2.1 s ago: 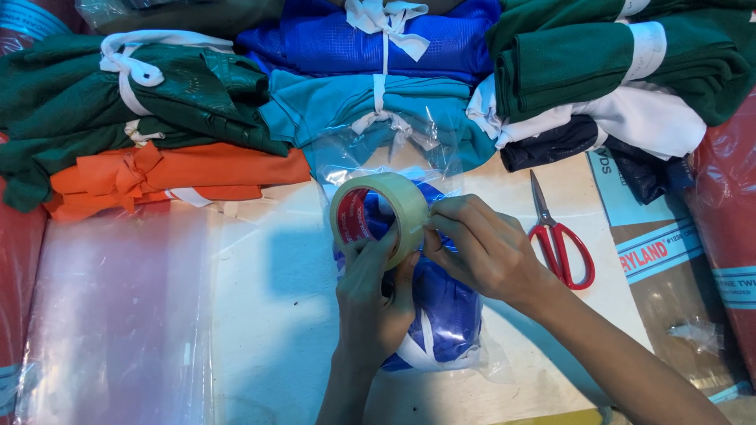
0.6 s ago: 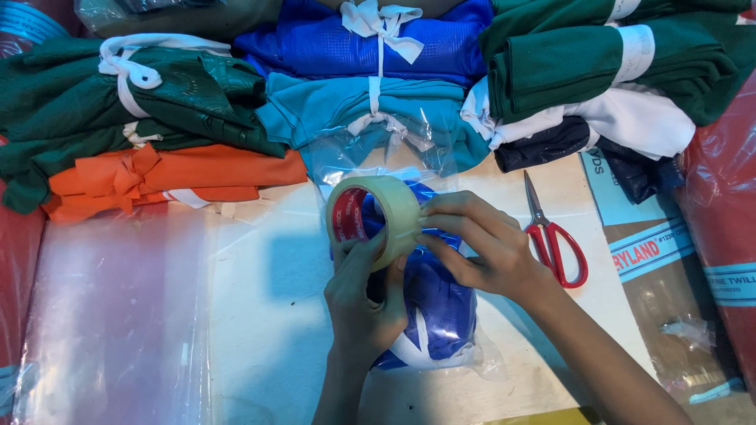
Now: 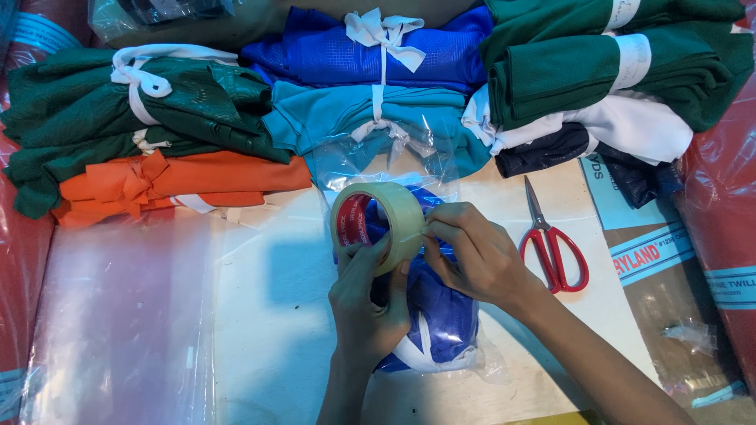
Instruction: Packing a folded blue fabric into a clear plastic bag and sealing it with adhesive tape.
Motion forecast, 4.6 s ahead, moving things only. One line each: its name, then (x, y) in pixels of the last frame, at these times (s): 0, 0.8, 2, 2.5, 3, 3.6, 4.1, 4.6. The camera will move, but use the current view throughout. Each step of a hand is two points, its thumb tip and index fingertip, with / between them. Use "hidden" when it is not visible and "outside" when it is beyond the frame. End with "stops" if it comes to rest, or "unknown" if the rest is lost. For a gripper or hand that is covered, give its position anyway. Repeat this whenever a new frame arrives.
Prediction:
roll of clear adhesive tape: (378, 227) (380, 227) (384, 227) (383, 227) (382, 228) (383, 228) (390, 232) (395, 238)
left hand: (408, 267)/(390, 236) (405, 266)/(387, 238) (405, 268)/(388, 240) (408, 270)/(391, 246) (402, 269)/(382, 238) (404, 268)/(388, 240) (408, 275)/(391, 247) (406, 283)/(390, 258)
right hand: (420, 241)/(430, 228) (423, 234)/(422, 221) (415, 238)/(416, 232) (425, 227)/(420, 230) (416, 234)/(414, 211) (426, 231)/(424, 228) (428, 216)/(430, 223) (437, 210)/(448, 222)

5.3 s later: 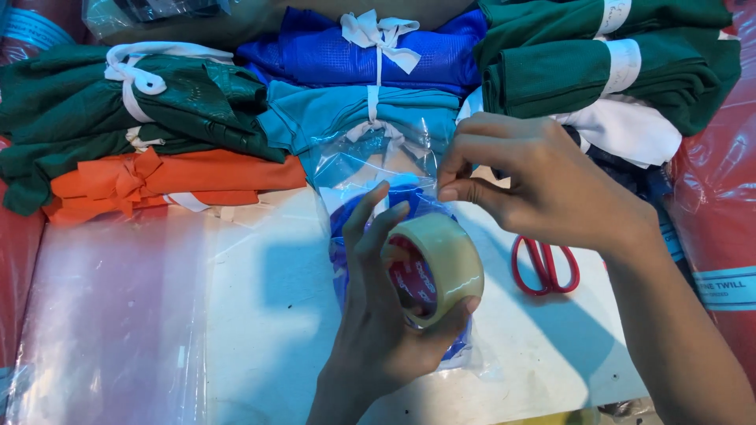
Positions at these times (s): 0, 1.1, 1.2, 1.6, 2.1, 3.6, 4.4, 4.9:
roll of clear adhesive tape: (432, 269) (417, 258) (417, 261) (419, 260) (411, 247) (401, 252) stops
red-handled scissors: (539, 242) (539, 242) (539, 242) (539, 242) (539, 242) (537, 244) (470, 192) (467, 184)
left hand: (479, 302)/(403, 210) (437, 267)/(438, 209) (437, 272)/(440, 213) (436, 279)/(434, 226) (430, 272)/(428, 212) (412, 259)/(412, 192) stops
right hand: (440, 192)/(438, 188) (479, 191)/(478, 170) (489, 212)/(487, 183) (433, 277)/(439, 161) (427, 257)/(438, 172) (536, 261)/(540, 241) (475, 224)/(448, 179) (471, 216)/(446, 173)

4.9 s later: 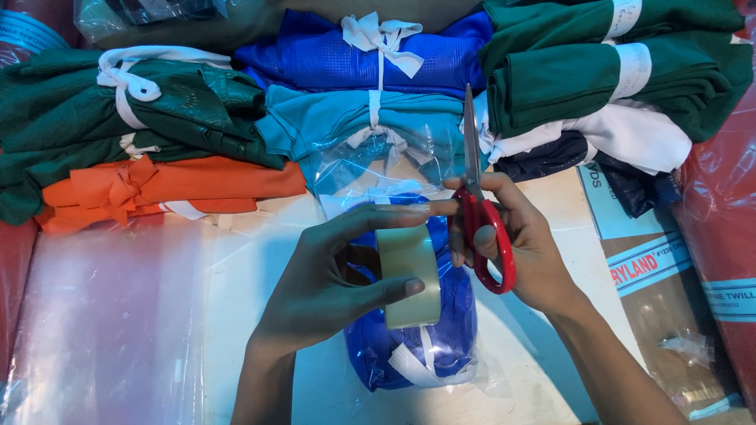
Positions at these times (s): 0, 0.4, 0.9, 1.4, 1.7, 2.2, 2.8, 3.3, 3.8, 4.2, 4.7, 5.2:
roll of clear adhesive tape: (408, 274) (409, 276) (409, 279) (414, 279) (413, 279) (414, 279) (411, 274) (448, 302) (486, 288) (569, 204) stops
red-handled scissors: (476, 203) (490, 210) (529, 238) (486, 241) (485, 238) (486, 238) (514, 235) (531, 261) (530, 269) stops
strip of clear tape: hidden hidden hidden hidden hidden hidden (407, 202) (428, 197) (442, 189) (387, 199) (453, 255) (449, 280)
left hand: (419, 282)/(419, 214) (426, 286)/(425, 219) (427, 286)/(430, 218) (433, 286)/(434, 215) (431, 288)/(434, 217) (431, 288)/(432, 217) (427, 281)/(420, 199) (447, 288)/(430, 194) (481, 268)/(451, 184) (392, 237)/(395, 191) (444, 287)/(463, 253) (442, 296)/(450, 281)
right hand: (479, 235)/(452, 187) (484, 251)/(472, 200) (524, 305)/(504, 224) (493, 306)/(456, 230) (489, 271)/(456, 226) (491, 263)/(463, 223) (513, 282)/(489, 224) (536, 285)/(533, 248) (493, 361)/(492, 300) (564, 238)/(556, 220) (523, 213)/(467, 255) (554, 265)/(475, 218)

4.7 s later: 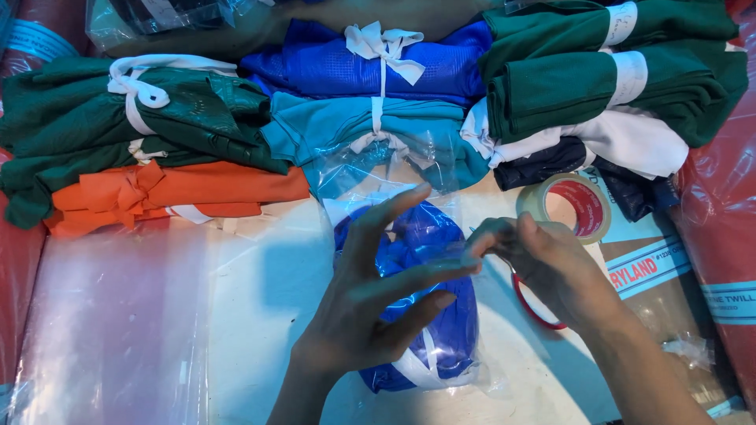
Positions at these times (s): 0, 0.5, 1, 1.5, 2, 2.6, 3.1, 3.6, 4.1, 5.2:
strip of clear tape: (455, 259) (452, 283) (480, 258) (444, 280) (447, 291) (446, 287) (443, 274) (478, 119) (487, 115) (481, 128)
left hand: (447, 289)/(465, 256) (444, 299)/(452, 283) (424, 281)/(417, 280) (432, 275)/(430, 278) (426, 270)/(422, 263) (439, 277)/(431, 281) (433, 263)/(428, 264) (349, 170)/(315, 157) (335, 180)/(313, 156) (351, 194)/(366, 189)
right hand: (523, 217)/(469, 259) (553, 268)/(476, 223) (526, 265)/(480, 243) (474, 284)/(447, 278) (483, 290)/(470, 241) (495, 296)/(480, 258) (491, 277)/(457, 267) (447, 177)/(494, 108) (450, 171)/(524, 98) (451, 191)/(523, 117)

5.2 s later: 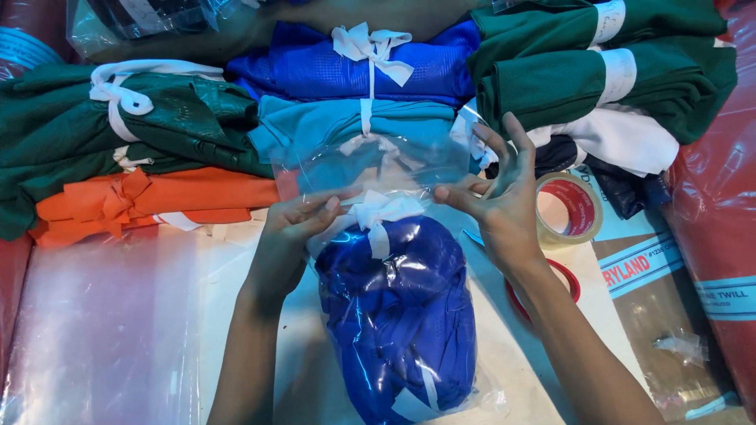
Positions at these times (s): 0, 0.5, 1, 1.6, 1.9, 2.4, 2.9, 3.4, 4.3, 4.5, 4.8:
clear plastic bag with blue fabric: (397, 302) (401, 303) (396, 301) (405, 303) (412, 325) (410, 320) stops
strip of clear tape: (469, 128) (462, 133) (464, 134) (473, 143) (467, 166) (470, 157) (476, 158) (470, 157) (474, 156) (478, 147) (484, 142)
left hand: (338, 197)/(354, 190) (364, 210)/(367, 197) (342, 224)/(355, 201) (344, 210)/(362, 211) (359, 230)/(368, 227) (366, 237)/(377, 221) (320, 262)/(360, 245) (342, 240)/(342, 201) (327, 199)/(357, 198) (311, 195)/(349, 191) (309, 192)/(347, 186)
right hand: (440, 192)/(512, 115) (430, 204)/(500, 104) (451, 214)/(501, 116) (465, 212)/(506, 134) (457, 230)/(492, 153) (445, 226)/(500, 144) (467, 231)/(508, 148) (462, 220)/(493, 152) (461, 208)/(493, 152) (464, 198)/(501, 145) (466, 190)/(508, 135)

